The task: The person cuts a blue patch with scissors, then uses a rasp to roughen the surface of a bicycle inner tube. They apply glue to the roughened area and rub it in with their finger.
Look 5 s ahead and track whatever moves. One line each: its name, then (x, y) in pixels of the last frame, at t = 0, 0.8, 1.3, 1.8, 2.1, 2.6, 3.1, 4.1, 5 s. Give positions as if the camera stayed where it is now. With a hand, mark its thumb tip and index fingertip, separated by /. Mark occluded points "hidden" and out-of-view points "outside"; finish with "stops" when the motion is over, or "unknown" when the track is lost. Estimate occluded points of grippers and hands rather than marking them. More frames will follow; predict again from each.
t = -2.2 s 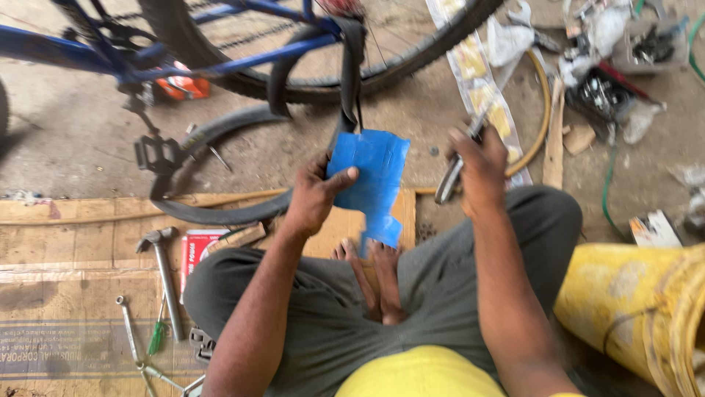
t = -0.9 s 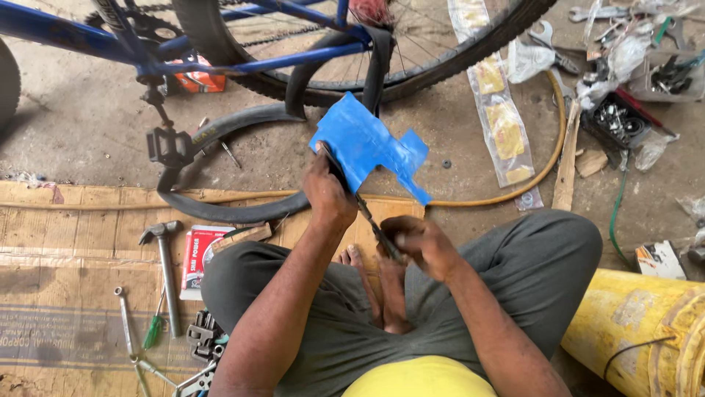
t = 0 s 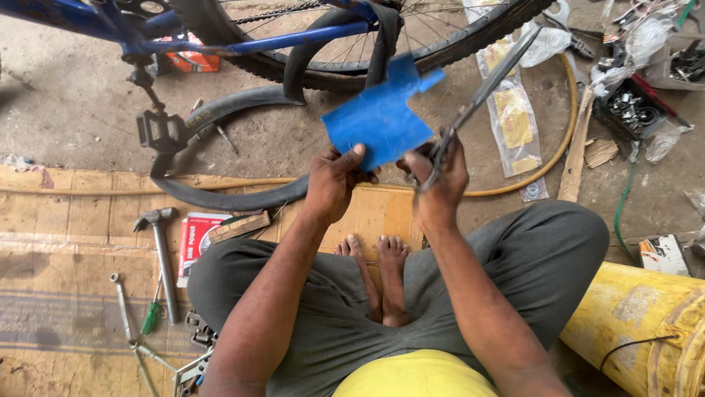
blue foil-backed patch sheet: (378, 119) (335, 112) (352, 117) (357, 120) (356, 119) (369, 128) (342, 124) (336, 112) (329, 117)
large metal scissors: (457, 124) (372, 215) (371, 198) (372, 200) (371, 199) (377, 194) (351, 218) (364, 207) (366, 196)
left hand: (360, 147)/(365, 149) (340, 136)/(337, 130) (353, 147)/(349, 143) (354, 148)/(350, 142) (356, 148)/(351, 143) (365, 156)/(360, 152) (333, 149)/(337, 139) (332, 136)/(332, 123) (327, 133)/(326, 129)
right hand: (411, 159)/(433, 135) (373, 268)/(369, 227) (363, 245)/(366, 196) (362, 248)/(371, 199) (362, 248)/(370, 201) (369, 238)/(372, 197) (363, 270)/(344, 230) (386, 259)/(361, 213) (379, 257)/(368, 201)

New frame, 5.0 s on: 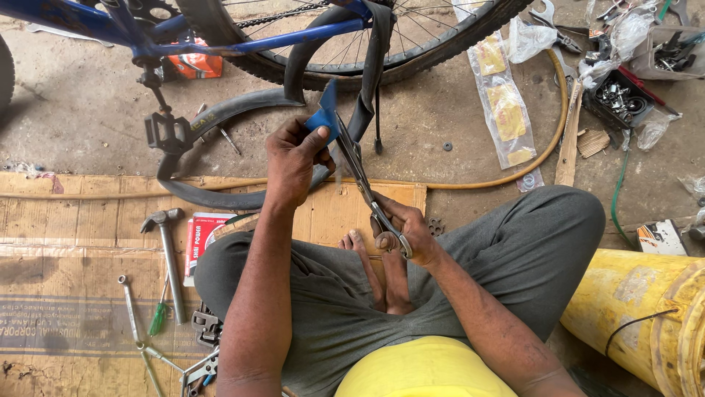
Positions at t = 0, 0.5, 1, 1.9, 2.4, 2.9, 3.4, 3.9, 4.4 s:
blue foil-backed patch sheet: (328, 112) (335, 119) (333, 125) (341, 116) (364, 162) (349, 168) (344, 169) (281, 179) (281, 179)
small blue patch: hidden hidden hidden (308, 127) (325, 136) (328, 138) (328, 141) (326, 140) (370, 176)
large metal scissors: (366, 190) (364, 188) (360, 191) (357, 201) (361, 194) (365, 193) (362, 199) (372, 192) (417, 156)
left hand: (327, 128)/(325, 125) (330, 139)/(333, 137) (325, 133)/(327, 145) (307, 124)/(309, 132) (329, 137)/(329, 142) (337, 139)/(336, 144) (338, 142)/(337, 146) (331, 139)/(327, 135) (370, 171)/(378, 164)
right hand: (380, 247)/(368, 195) (393, 236)/(363, 197) (381, 251)/(368, 197) (377, 258)/(362, 202) (372, 249)/(364, 192) (369, 251)/(367, 191) (360, 254)/(364, 194) (379, 251)/(371, 191) (392, 207)/(404, 163)

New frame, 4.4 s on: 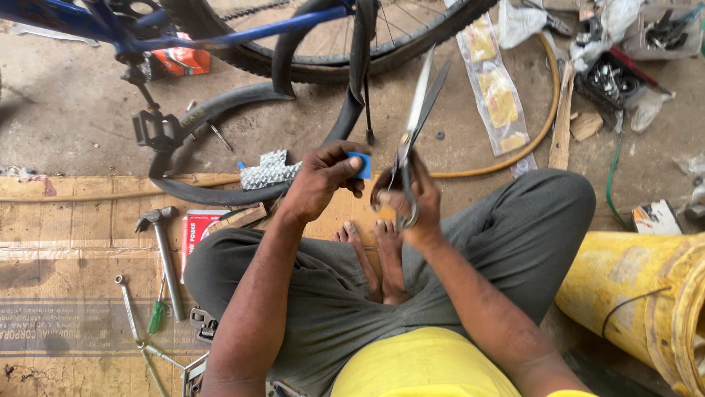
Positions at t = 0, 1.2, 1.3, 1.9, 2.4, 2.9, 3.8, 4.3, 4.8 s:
small blue patch: (359, 165) (368, 170) (353, 156) (386, 166) (382, 168) (326, 128) (337, 135) (339, 136) (340, 144)
large metal scissors: (407, 143) (423, 129) (440, 125) (414, 126) (409, 130) (359, 185) (363, 181) (364, 183) (366, 176)
small foil backing scrap: hidden (383, 172) (394, 169) hidden hidden (350, 185) stops
left hand: (359, 160)/(367, 153) (359, 167)/(363, 170) (345, 152)/(350, 154) (378, 176)/(376, 170) (385, 177)/(383, 168) (330, 133)/(325, 117) (342, 138)/(339, 126) (344, 139)/(341, 126) (341, 140)/(344, 135)
right hand: (383, 196)/(394, 151) (398, 176)/(417, 129) (408, 171)/(432, 128) (395, 169)/(408, 133) (390, 172)/(408, 128) (365, 239)/(362, 181) (362, 232)/(365, 174) (359, 235)/(364, 178) (366, 227)/(368, 170)

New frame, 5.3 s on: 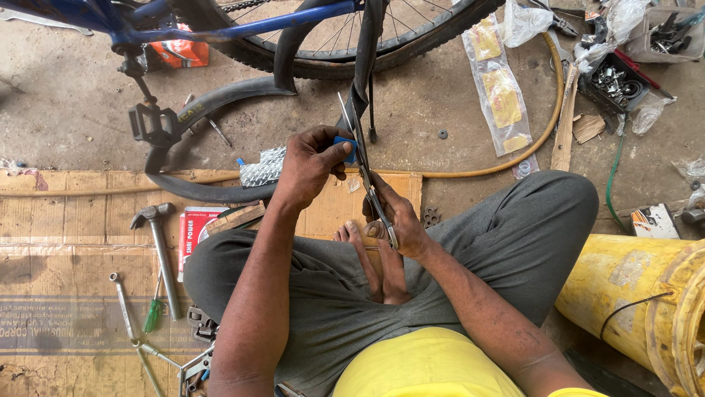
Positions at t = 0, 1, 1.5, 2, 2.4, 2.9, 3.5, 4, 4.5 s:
large metal scissors: (366, 179) (370, 178) (371, 178) (376, 174) (371, 177) (372, 178) (372, 178) (371, 178) (383, 167)
left hand: (351, 143)/(350, 142) (348, 141)/(344, 127) (354, 142)/(352, 128) (351, 139)/(348, 133) (356, 144)/(352, 126) (349, 144)/(346, 128) (352, 137)/(348, 133) stops
right hand: (367, 232)/(368, 172) (369, 227)/(369, 171) (367, 229)/(370, 170) (374, 221)/(376, 168) (369, 227)/(371, 170) (364, 228)/(371, 171) (368, 228)/(370, 172) (367, 225)/(372, 168) (370, 204)/(387, 165)

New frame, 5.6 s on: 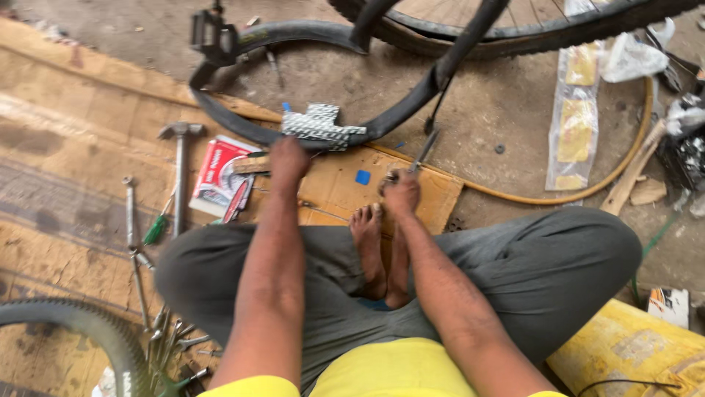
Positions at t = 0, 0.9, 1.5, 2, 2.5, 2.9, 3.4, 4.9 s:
large metal scissors: (413, 169) (418, 184) stops
wooden sanding block: (253, 164) (347, 172) (370, 149) (433, 94) (504, 148) (484, 168) (478, 141) (535, 187)
maroon sandpaper piece: hidden (332, 156) (332, 125) (398, 86) (469, 137) (453, 158) (448, 139) (496, 175)
black bicycle inner tube: (289, 31) (289, 31) (289, 31) (289, 31) (289, 31) (289, 31) (289, 31) (307, 40)
left hand: (305, 143)/(292, 135) (339, 162)/(337, 158) (334, 154)/(321, 132) (380, 110)/(384, 104) (464, 139)/(451, 140) (443, 173)/(444, 150) (444, 132)/(444, 137) (330, 165)/(330, 147)
right hand: (379, 169)/(390, 159) (353, 158)/(356, 147) (347, 168)/(374, 152) (414, 120)/(422, 100) (470, 165)/(479, 134) (455, 171)/(476, 148) (456, 151)/(467, 135) (523, 153)/(518, 150)

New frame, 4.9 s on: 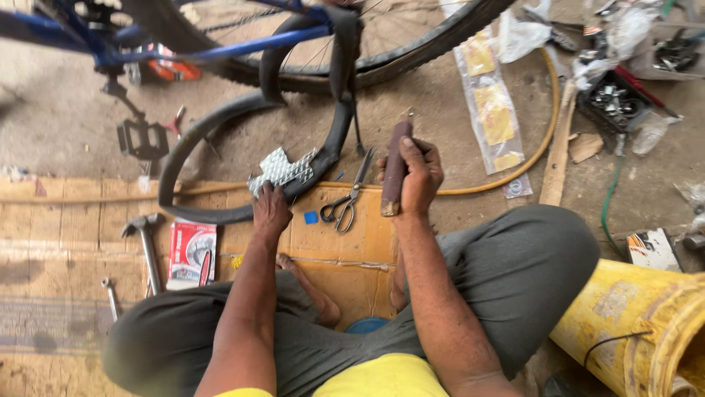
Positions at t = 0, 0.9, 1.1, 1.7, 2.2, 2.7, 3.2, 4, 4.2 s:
wooden sanding block: (395, 168) (410, 172) (413, 172) (474, 218) (444, 246) (467, 340) (529, 232) (476, 172) (437, 206)
maroon sandpaper piece: (395, 168) (410, 172) (413, 172) (474, 218) (445, 248) (470, 347) (530, 236) (476, 172) (437, 206)
black bicycle inner tube: (231, 110) (300, 194) (340, 163) (406, 167) (428, 158) (420, 163) (414, 167) (419, 181) (420, 157)
thin pale stick: hidden hidden (322, 205) (409, 232) (423, 270) (442, 293) hidden hidden hidden
left hand: (284, 209)/(279, 193) (341, 203)/(345, 197) (355, 190)/(356, 181) (417, 204)/(419, 197) (429, 211)/(432, 206) (427, 212)/(428, 201) (421, 210)/(422, 195) (419, 234)/(423, 228) (417, 227)/(416, 223)
right hand: (406, 142)/(406, 141) (424, 149)/(419, 146) (423, 147)/(418, 142) (477, 209)/(483, 168) (468, 242)/(436, 215) (488, 350)/(445, 309) (509, 245)/(530, 213) (471, 142)/(490, 131) (443, 182)/(460, 163)

